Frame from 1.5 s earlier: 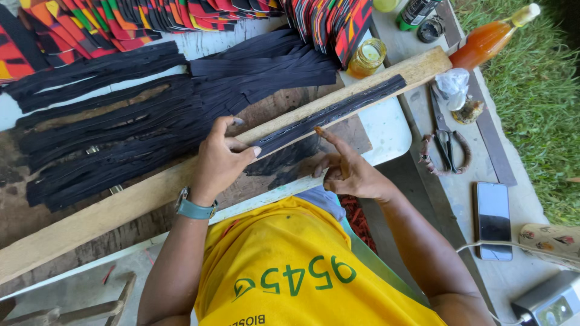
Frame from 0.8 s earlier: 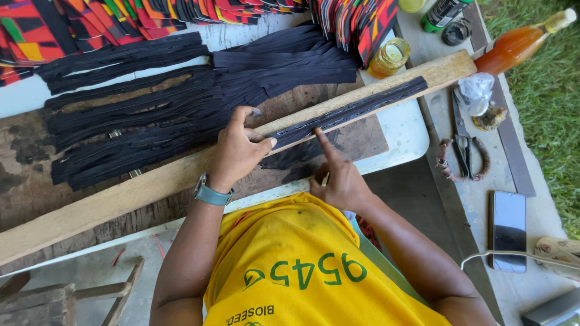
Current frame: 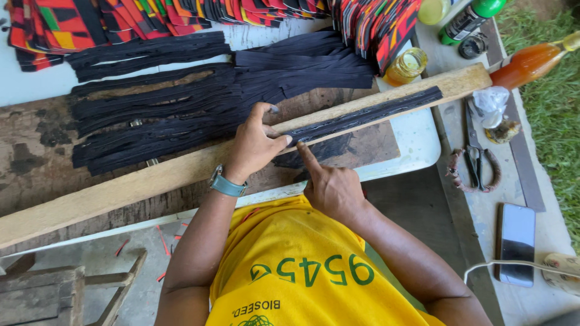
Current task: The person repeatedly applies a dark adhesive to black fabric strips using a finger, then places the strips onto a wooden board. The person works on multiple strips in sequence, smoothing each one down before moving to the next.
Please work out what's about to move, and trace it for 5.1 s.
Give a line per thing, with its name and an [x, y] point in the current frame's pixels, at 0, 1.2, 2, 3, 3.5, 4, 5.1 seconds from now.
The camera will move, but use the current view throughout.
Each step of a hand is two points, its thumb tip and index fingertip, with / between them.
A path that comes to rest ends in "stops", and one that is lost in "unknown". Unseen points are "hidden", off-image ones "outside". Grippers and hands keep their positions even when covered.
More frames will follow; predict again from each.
black fabric strip: [361, 117] [358, 116] [365, 120] [160, 72] hidden hidden hidden
black fabric strip: hidden hidden hidden hidden hidden [318, 66] [390, 111]
left hand: [289, 138]/[273, 109] [287, 138]/[269, 108] [292, 136]/[277, 107] [62, 56]/[20, 30] [40, 94]/[10, 70] [277, 78]/[262, 37] [319, 134]/[316, 129]
right hand: [314, 179]/[306, 140] [377, 153]/[379, 119] [422, 151]/[417, 125] [379, 129]/[399, 89] [356, 78]/[348, 28] [371, 83]/[380, 15] [471, 82]/[497, 58]

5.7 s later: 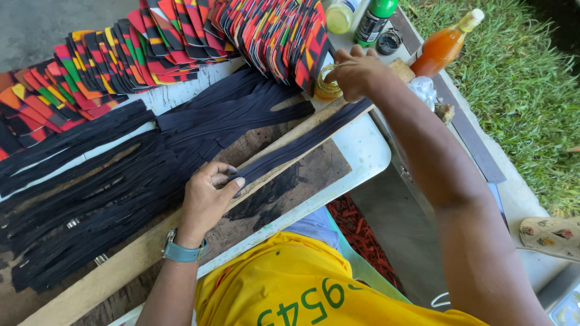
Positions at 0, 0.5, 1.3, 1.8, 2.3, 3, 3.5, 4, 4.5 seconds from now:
left hand: [242, 180]/[234, 171] [236, 174]/[230, 166] [238, 174]/[230, 164] [240, 180]/[229, 163] [237, 183]/[227, 165] stops
right hand: [357, 93]/[322, 85] [387, 101]/[371, 76] [374, 157]/[366, 105] [346, 181]/[325, 140] [350, 171]/[343, 118] [363, 98]/[331, 74] [371, 102]/[339, 83] [324, 203]/[313, 143] [307, 204]/[300, 152]

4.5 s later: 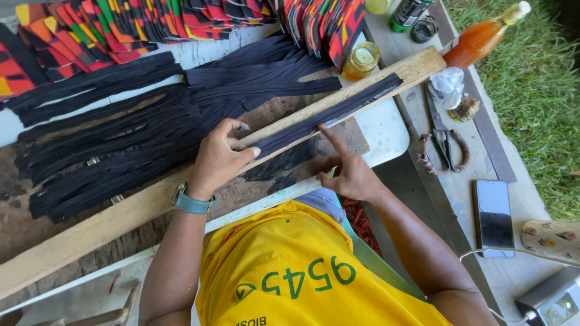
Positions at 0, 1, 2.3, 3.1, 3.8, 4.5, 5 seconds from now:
black fabric strip: [326, 116] [324, 117] [324, 117] [317, 122] [323, 119] [311, 125] [347, 49]
left hand: [258, 151]/[246, 128] [258, 149]/[244, 124] [255, 151]/[241, 127] [253, 149]/[241, 126] [253, 152]/[240, 130] [272, 140]/[288, 118] [367, 107]/outside
right hand: [322, 177]/[324, 124] [291, 181]/[280, 145] [379, 134]/[371, 100] [377, 69]/[375, 54] [377, 140]/[388, 87] [297, 149]/[267, 63] [353, 38]/outside

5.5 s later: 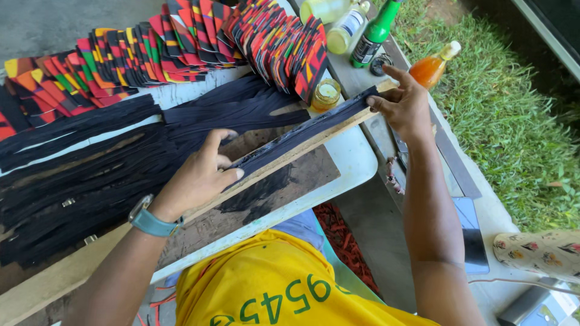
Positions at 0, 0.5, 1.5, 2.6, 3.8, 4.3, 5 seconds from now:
black fabric strip: [304, 134] [294, 145] [298, 140] [300, 144] [298, 144] [298, 143] [294, 145]
left hand: [240, 172]/[230, 134] [235, 183]/[215, 149] [232, 175]/[215, 150] [235, 178]/[218, 154] stops
right hand: [368, 99]/[386, 66] [360, 108]/[328, 88] [374, 164]/[373, 110] [346, 169]/[349, 117] [348, 113]/[324, 95] [349, 111]/[325, 92] [344, 184]/[334, 133]

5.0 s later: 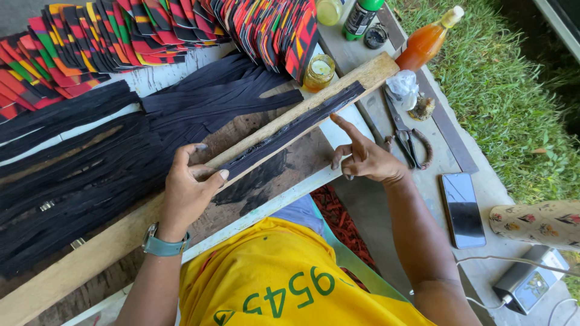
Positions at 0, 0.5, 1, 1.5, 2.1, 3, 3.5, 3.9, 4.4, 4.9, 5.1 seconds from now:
right hand: [346, 172]/[333, 116] [323, 173]/[308, 128] [300, 188]/[287, 137] [282, 172]/[279, 142] [341, 93]/[318, 77] [310, 190]/[299, 130] [277, 200]/[263, 145] [261, 213]/[247, 158] [258, 203]/[234, 165] [328, 159]/[318, 115] [323, 153]/[313, 116]

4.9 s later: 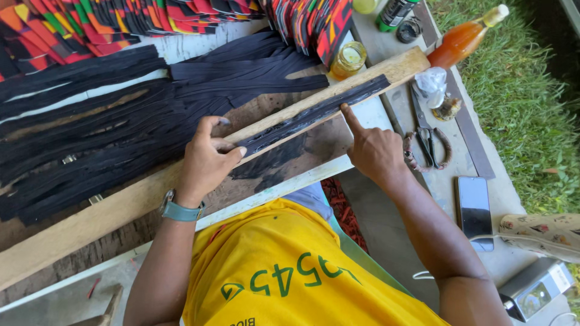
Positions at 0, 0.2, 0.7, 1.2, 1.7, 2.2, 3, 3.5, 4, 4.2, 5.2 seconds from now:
black fabric strip: [313, 116] [312, 115] [310, 117] [307, 117] [312, 120] [249, 86] [96, 107] [65, 112] hidden hidden hidden
black fabric strip: hidden hidden hidden hidden hidden hidden hidden hidden [263, 78] [273, 79] [333, 95]
left hand: [243, 150]/[224, 121] [242, 149]/[222, 122] [243, 150]/[222, 121] [239, 151]/[219, 123] [243, 152]/[223, 125] [159, 99]/[125, 63] outside outside [220, 83]/[215, 70] [263, 76]/[263, 65] [262, 126]/[258, 117]
right hand: [348, 151]/[345, 106] [345, 144]/[339, 106] [360, 133]/[355, 103] [327, 156]/[312, 125] [381, 126]/[383, 94] [340, 143]/[335, 113] [294, 200]/[265, 163] [278, 274]/[227, 238] [307, 74]/[301, 44] [297, 75]/[289, 27] [402, 65]/[420, 31]

